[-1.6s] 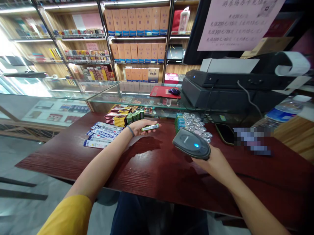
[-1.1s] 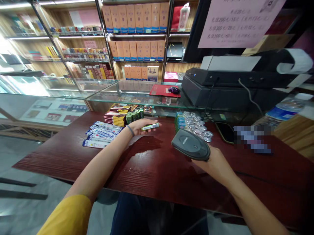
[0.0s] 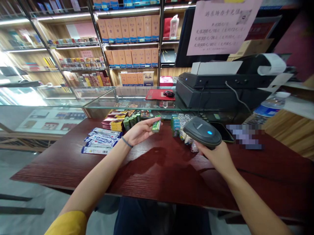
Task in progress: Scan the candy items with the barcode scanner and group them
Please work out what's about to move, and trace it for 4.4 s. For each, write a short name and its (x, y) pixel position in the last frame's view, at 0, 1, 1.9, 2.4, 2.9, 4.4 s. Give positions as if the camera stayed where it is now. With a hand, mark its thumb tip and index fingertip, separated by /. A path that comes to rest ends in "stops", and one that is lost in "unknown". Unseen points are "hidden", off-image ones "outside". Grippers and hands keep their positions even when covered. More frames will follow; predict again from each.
gray handheld barcode scanner: (203, 133) (224, 124) (220, 125) (219, 126) (217, 127) (184, 135)
green gum pack: (156, 125) (173, 127) (179, 132) (178, 131) (177, 133) hidden
left hand: (153, 131)/(161, 119) (175, 131)/(174, 130) (177, 137)/(176, 130) (178, 136)/(177, 129) (141, 116)/(140, 108) (138, 125)/(140, 123)
right hand: (194, 141)/(194, 140) (210, 132)/(208, 136) (206, 134)/(208, 139) (205, 134)/(207, 140) (202, 136)/(205, 142) (176, 142)/(176, 137)

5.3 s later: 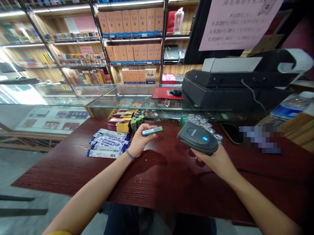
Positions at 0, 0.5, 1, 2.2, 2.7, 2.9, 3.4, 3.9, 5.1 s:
gray handheld barcode scanner: (198, 138) (190, 144) (199, 141) (268, 160) (257, 152) (238, 142) (229, 144) (226, 141) (213, 143)
blue and green gum pack: (153, 131) (152, 129) (154, 133) (190, 137) (191, 139) (191, 139) (191, 139) (191, 139) hidden
left hand: (157, 136)/(150, 130) (155, 131)/(150, 129) (157, 136)/(155, 131) (189, 143)/(186, 139) (185, 140)/(180, 131) (153, 125)/(153, 119) (135, 126)/(136, 120) (136, 126)/(138, 119) (144, 124)/(147, 122)
right hand: (191, 148)/(189, 139) (188, 155)/(183, 143) (193, 151)/(194, 148) (243, 166)/(245, 174) (234, 159)/(238, 169) (221, 150)/(225, 160) (209, 150)/(213, 154) (206, 149)/(212, 153) (197, 151)/(203, 155)

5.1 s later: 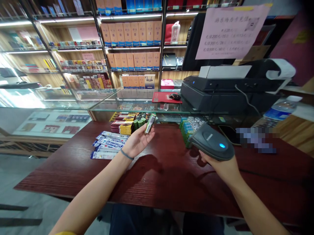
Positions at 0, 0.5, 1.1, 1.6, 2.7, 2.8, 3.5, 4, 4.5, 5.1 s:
gray handheld barcode scanner: (212, 142) (195, 146) (190, 147) (213, 136) (231, 129) (231, 129) (232, 129) (234, 129) (240, 127) (255, 127)
green gum pack: (151, 123) (154, 130) (153, 131) (154, 126) (195, 145) (194, 146) (193, 142) stops
left hand: (147, 125)/(150, 124) (151, 131)/(154, 131) (151, 130)/(152, 131) (154, 128)/(149, 125) (196, 149)/(195, 144) (196, 151)/(195, 144) (192, 146)/(194, 140) (192, 144)/(193, 138) (193, 145)/(194, 137) (188, 140)/(185, 128)
right hand: (198, 150)/(203, 154) (193, 155)/(190, 145) (191, 158)/(186, 146) (201, 145)/(206, 153) (218, 137)/(220, 146) (218, 137)/(220, 146) (218, 137)/(221, 146) (220, 137)/(224, 148) (225, 135)/(226, 142) (235, 134)/(235, 134)

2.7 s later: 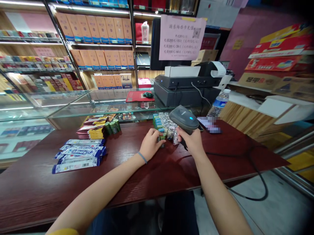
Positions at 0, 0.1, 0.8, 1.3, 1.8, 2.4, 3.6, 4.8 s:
gray handheld barcode scanner: (184, 119) (184, 119) (185, 119) (186, 119) (189, 117) (198, 116) hidden (152, 138)
left hand: (164, 141)/(163, 137) (164, 142)/(163, 137) (162, 138)/(163, 133) (162, 137)/(162, 131) (163, 138)/(163, 131) (157, 134)/(153, 123) (111, 121)/(109, 120) (116, 133)/(106, 131)
right hand: (176, 127)/(178, 134) (176, 127)/(178, 134) (176, 128)/(179, 134) (177, 127)/(180, 135) (181, 125)/(183, 130) (187, 123)/(188, 122) unknown

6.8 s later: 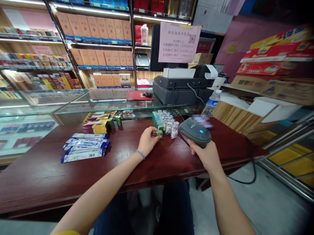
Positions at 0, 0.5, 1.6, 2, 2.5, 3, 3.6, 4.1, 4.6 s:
gray handheld barcode scanner: (195, 132) (202, 134) (186, 128) (168, 123) (166, 120) (170, 120) (165, 128) (161, 130) (156, 133)
green gum pack: hidden hidden hidden hidden hidden (126, 116) (122, 118) (123, 123) (125, 124)
left hand: (160, 137)/(157, 132) (162, 135)/(159, 131) (143, 125)/(136, 119) (115, 120)/(110, 115) (116, 120)/(122, 116) (122, 120)/(123, 116) (120, 121)/(119, 122) (121, 125)/(124, 125) (122, 125)/(123, 126)
right hand: (188, 140)/(192, 147) (194, 142)/(196, 146) (179, 136)/(181, 138) (163, 131)/(164, 132) (161, 128)/(162, 130) (163, 128)/(166, 134) (159, 135)/(162, 136) (157, 137)/(158, 131) (155, 141)/(154, 132)

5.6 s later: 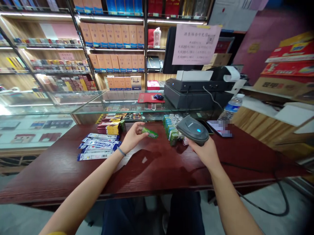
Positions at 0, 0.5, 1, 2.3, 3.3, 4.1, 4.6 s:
gray handheld barcode scanner: (193, 130) (205, 134) (205, 135) (197, 138) (179, 133) (165, 146) (166, 146)
green gum pack: (150, 133) (174, 139) (176, 140) (174, 143) (174, 143) hidden hidden
green gum pack: (122, 128) (122, 128) (122, 128) hidden (132, 122) (131, 132) (131, 132)
left hand: (149, 134)/(146, 126) (173, 144)/(175, 137) (175, 144)/(175, 141) (123, 124)/(121, 119) (130, 118)/(127, 118) (134, 125)/(138, 127) (134, 125)/(138, 127)
right hand: (186, 138)/(188, 136) (199, 143)/(200, 140) (199, 144)/(200, 142) (192, 147)/(193, 140) (174, 141)/(175, 137) (166, 155)/(162, 144) (167, 155)/(163, 144)

